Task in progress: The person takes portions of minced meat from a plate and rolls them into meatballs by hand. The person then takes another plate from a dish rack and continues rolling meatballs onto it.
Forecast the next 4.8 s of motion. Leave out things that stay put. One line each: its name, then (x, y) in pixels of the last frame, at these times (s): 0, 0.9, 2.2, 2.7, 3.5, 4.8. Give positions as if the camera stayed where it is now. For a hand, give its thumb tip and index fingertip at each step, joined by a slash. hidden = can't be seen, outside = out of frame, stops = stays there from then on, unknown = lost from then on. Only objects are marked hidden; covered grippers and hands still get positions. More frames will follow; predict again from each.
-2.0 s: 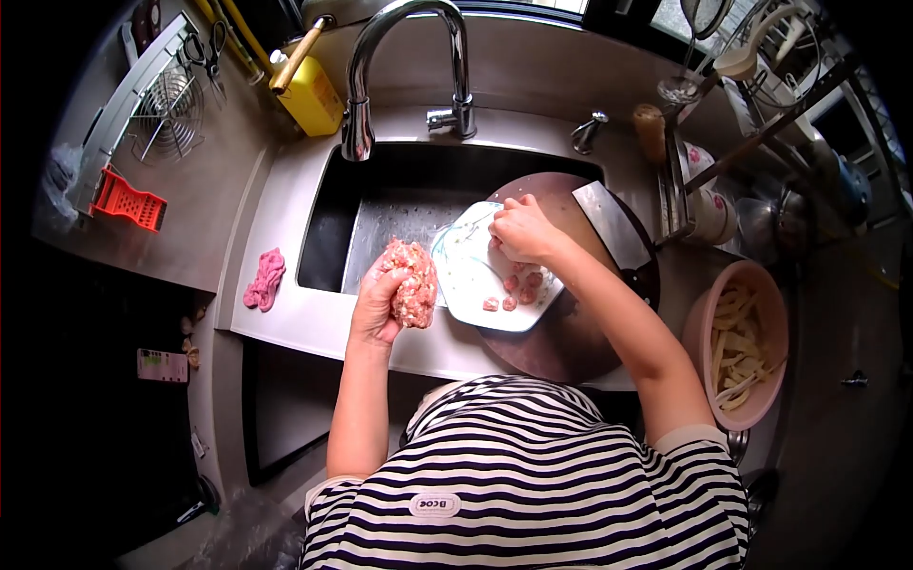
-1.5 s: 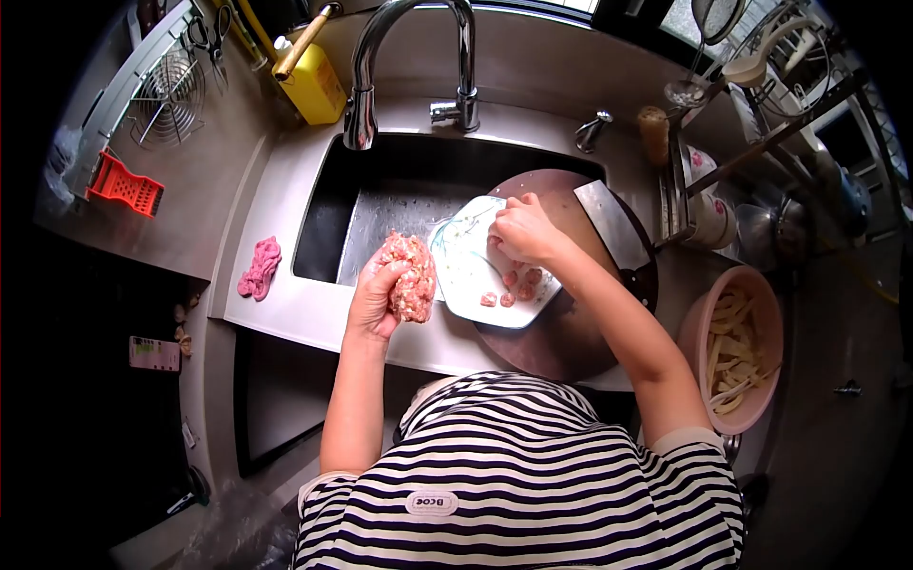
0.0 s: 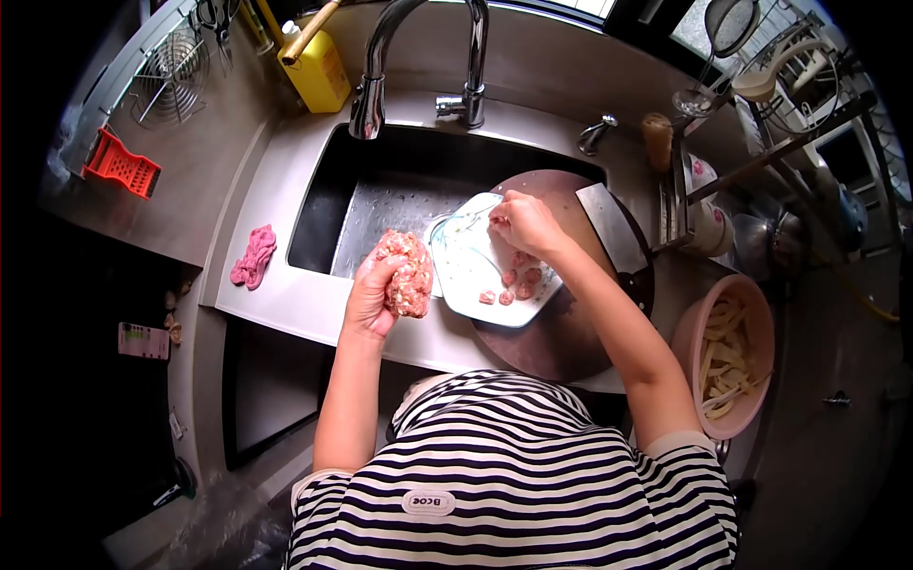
large lump of minced meat: (405, 274) (404, 278) (418, 276) (423, 279) stops
small meatball: (498, 221) (499, 200) hidden hidden hidden (564, 219)
left hand: (401, 258)/(404, 238) (403, 261)/(406, 243) (416, 259)/(419, 241) (420, 261)/(423, 243) stops
right hand: (499, 223)/(496, 220) (503, 193)/(498, 193) (539, 181)/(536, 196) (556, 183)/(548, 210) (540, 197)/(533, 216) (580, 196)/(564, 210)

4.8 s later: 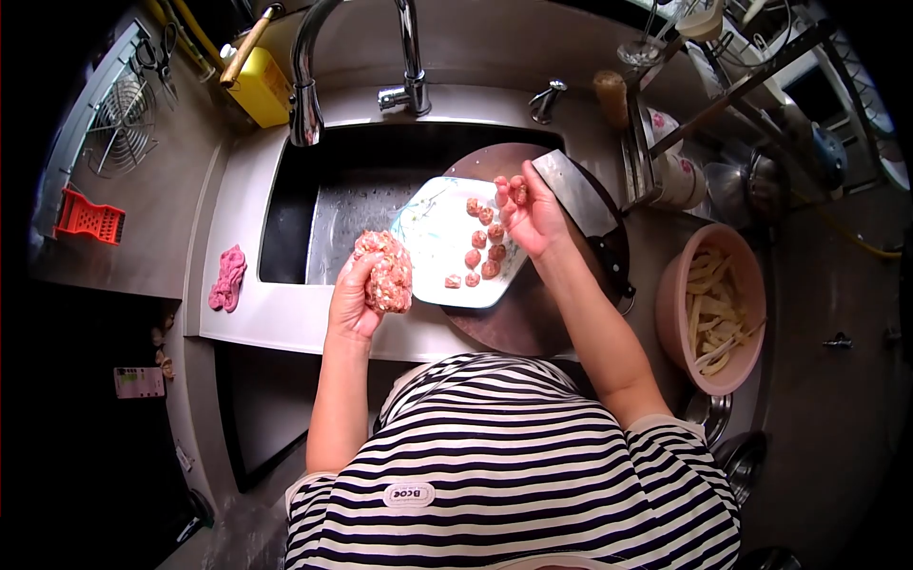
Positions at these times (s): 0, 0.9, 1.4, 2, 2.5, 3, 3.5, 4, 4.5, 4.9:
large lump of minced meat: (387, 272) (378, 274) (383, 274) (430, 238) (409, 252) (409, 249) (415, 242) hidden hidden hidden
small meatball: (518, 191) (456, 206) stops
left hand: (375, 254)/(383, 237) (369, 255)/(375, 240) (375, 256)/(381, 240) (415, 235)/(398, 211) (390, 243)/(389, 233) (391, 240)/(390, 236) (394, 240)/(394, 236) (402, 237)/(406, 223) (383, 246)/(398, 233) (382, 243)/(406, 226)
right hand: (531, 165)/(514, 181) (456, 212)/(448, 201) (454, 222)/(451, 205) (426, 261)/(422, 211) (419, 266)/(406, 224) (420, 257)/(416, 225) (420, 257)/(418, 236) (413, 253)/(410, 218) (421, 228)/(415, 218) (395, 270)/(392, 227)

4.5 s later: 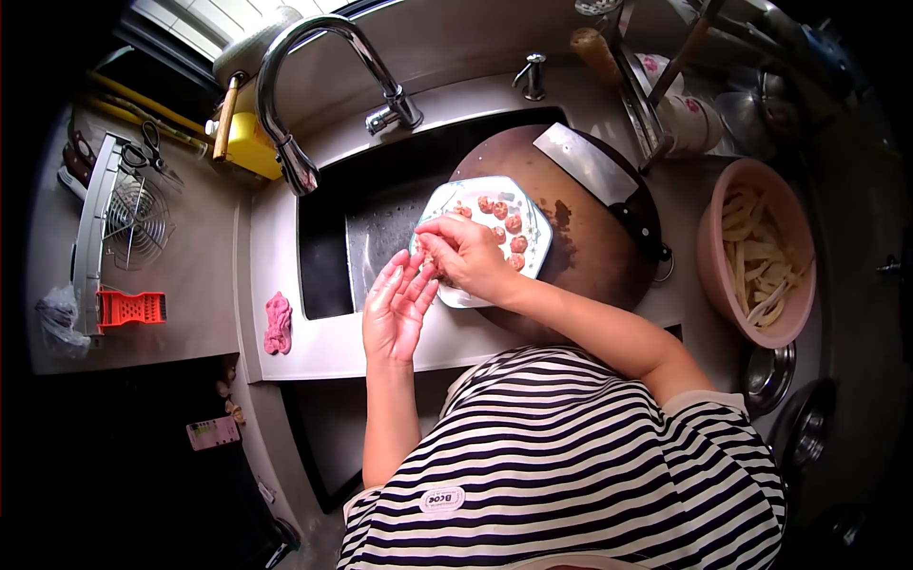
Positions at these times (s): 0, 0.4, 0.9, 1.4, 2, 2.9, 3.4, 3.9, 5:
left hand: (396, 270)/(409, 254) (395, 267)/(414, 245) (413, 264)/(430, 240) (421, 271)/(430, 240) (424, 248)/(483, 234) (394, 236)/(434, 253) (421, 236)/(458, 228) (413, 231)/(438, 239) (408, 237)/(439, 253)
right hand: (426, 245)/(418, 236) (410, 291)/(396, 252) (422, 280)/(408, 256) (439, 277)/(427, 261) (458, 217)/(473, 233) (451, 283)/(445, 270) (495, 206)/(485, 249) (441, 305)/(434, 277) (450, 281)/(443, 278)

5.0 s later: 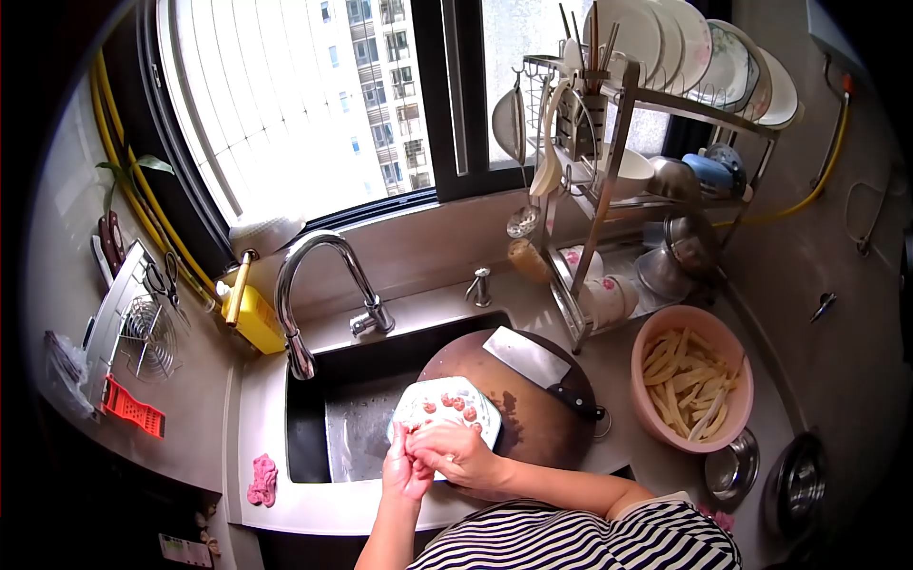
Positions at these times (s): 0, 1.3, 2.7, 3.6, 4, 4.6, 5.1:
left hand: (390, 422)/(413, 434) (384, 423)/(401, 449) (422, 426)/(430, 440) (400, 423)/(413, 424) (432, 442)/(440, 442) (397, 424)/(423, 422) (444, 448)/(445, 437)
right hand: (422, 451)/(417, 449) (417, 466)/(413, 459) (443, 413)/(422, 428) (414, 466)/(404, 448) (444, 413)/(420, 426) (413, 466)/(412, 455) (444, 416)/(423, 430)

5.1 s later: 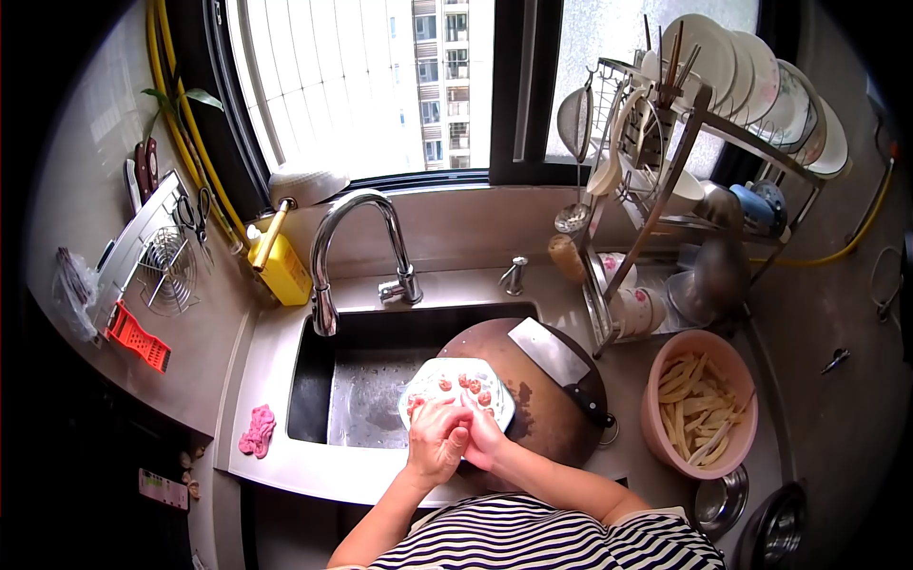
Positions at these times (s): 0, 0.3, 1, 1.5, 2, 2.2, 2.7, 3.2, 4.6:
left hand: (465, 427)/(464, 416) (403, 397)/(436, 396) (391, 372)/(425, 354) (387, 383)/(417, 358) (392, 397)/(423, 372) (400, 401)/(427, 369) (379, 389)/(426, 371) (399, 394)/(444, 377) (379, 394)/(426, 373)
right hand: (463, 395)/(439, 407) (449, 405)/(440, 417) (407, 449)/(406, 395) (396, 461)/(390, 388) (388, 472)/(379, 397) (400, 433)/(401, 368) (398, 454)/(396, 390) (412, 429)/(418, 373) (409, 471)/(400, 402)

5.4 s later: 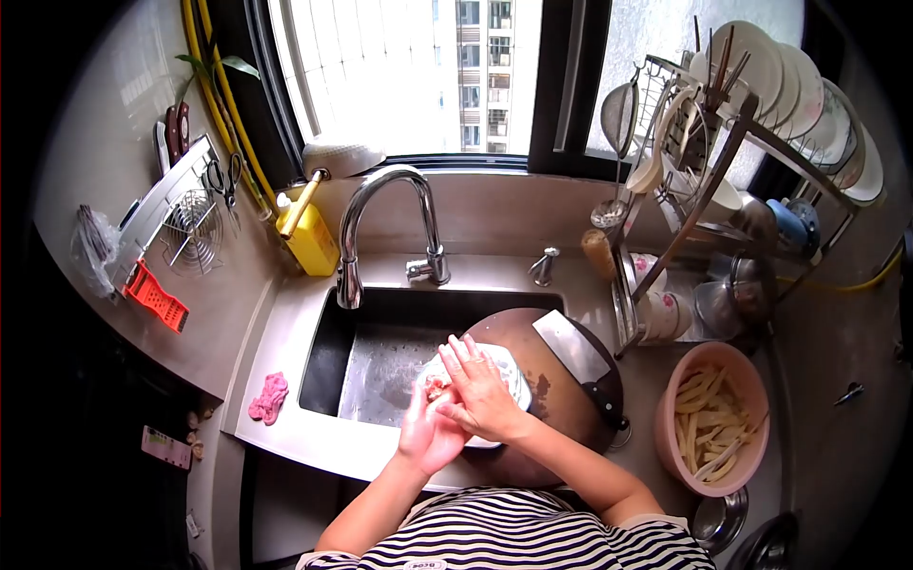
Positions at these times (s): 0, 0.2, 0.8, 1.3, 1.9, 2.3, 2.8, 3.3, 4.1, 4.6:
small meatball: hidden hidden hidden (413, 391) (411, 398) (410, 387) (388, 383) (339, 423) (346, 456) (375, 434)
left hand: (411, 377)/(468, 368) (406, 376)/(459, 363) (434, 384)/(475, 366) (384, 371)/(415, 367) (400, 380)/(415, 378) (396, 366)/(409, 366) (375, 360)/(384, 359) (325, 402)/(335, 398) (325, 436)/(335, 432) (359, 416)/(373, 411)
right hand: (432, 414)/(439, 354) (409, 467)/(402, 398) (420, 436)/(422, 375) (505, 381)/(498, 358) (532, 418)/(533, 397) (790, 265)/(785, 272) (849, 160)/(852, 176) (829, 142)/(839, 156) (839, 135)/(841, 144) unknown

